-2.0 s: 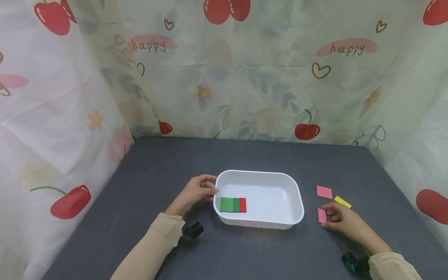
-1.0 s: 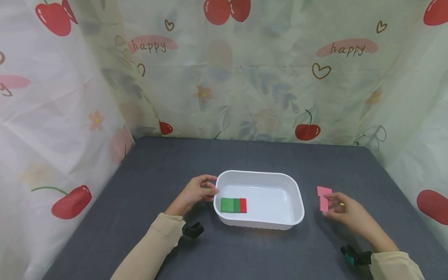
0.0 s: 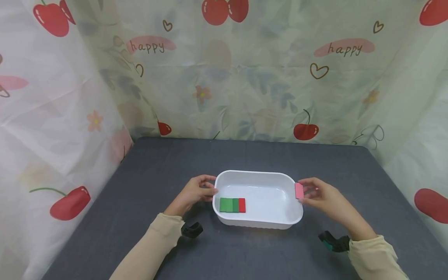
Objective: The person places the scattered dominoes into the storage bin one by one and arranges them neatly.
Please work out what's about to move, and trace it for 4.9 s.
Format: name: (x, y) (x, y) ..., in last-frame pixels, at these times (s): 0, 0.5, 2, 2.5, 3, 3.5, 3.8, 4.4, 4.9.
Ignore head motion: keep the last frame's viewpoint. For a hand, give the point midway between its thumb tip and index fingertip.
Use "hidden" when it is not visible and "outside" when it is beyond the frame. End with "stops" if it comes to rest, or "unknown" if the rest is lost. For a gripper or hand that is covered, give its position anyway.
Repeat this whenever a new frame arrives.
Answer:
pink domino: (299, 191) (282, 191) (255, 199) (252, 202) (250, 204) stops
right hand: (295, 190) (279, 191) (254, 197) (253, 200) (251, 202) stops

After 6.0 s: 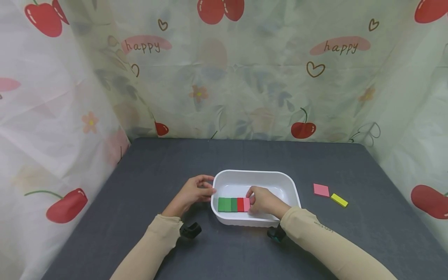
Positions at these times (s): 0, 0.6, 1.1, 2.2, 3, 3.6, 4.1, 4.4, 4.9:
right hand: (247, 203) (247, 202) (254, 192) (310, 164) (318, 176) (324, 188) (325, 192) stops

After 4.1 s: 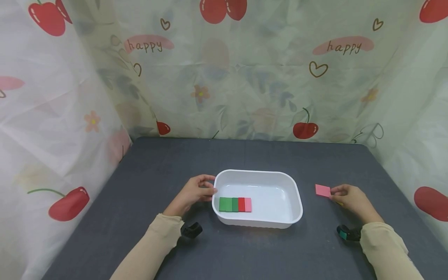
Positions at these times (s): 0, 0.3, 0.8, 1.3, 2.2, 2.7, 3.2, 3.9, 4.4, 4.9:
right hand: (327, 193) (327, 194) (325, 196) (322, 199) (316, 193) (316, 194) (315, 195) (313, 196) (313, 194) (312, 189)

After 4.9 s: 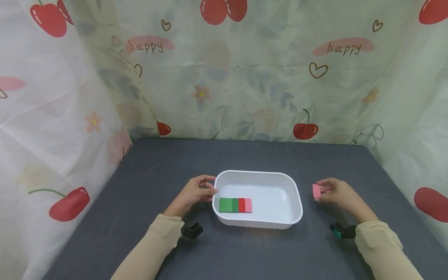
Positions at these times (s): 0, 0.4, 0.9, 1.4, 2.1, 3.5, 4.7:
pink domino: (316, 191) (316, 186) (310, 181) (299, 183) (279, 187) (258, 202) (255, 205)
right hand: (312, 190) (312, 185) (306, 180) (295, 181) (277, 186) (258, 200) (255, 203)

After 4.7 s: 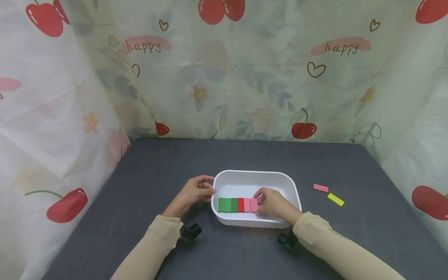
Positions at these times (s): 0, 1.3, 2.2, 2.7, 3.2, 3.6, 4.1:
right hand: (254, 203) (254, 203) (253, 203) (257, 199) (273, 183) (294, 169) (308, 166)

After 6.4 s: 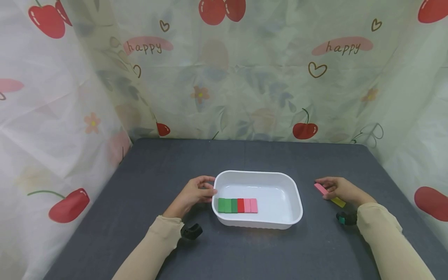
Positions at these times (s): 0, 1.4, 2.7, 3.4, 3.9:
pink domino: (321, 189) (324, 185) (313, 177) (299, 176) (288, 181)
right hand: (315, 188) (317, 184) (307, 175) (295, 174) (285, 180)

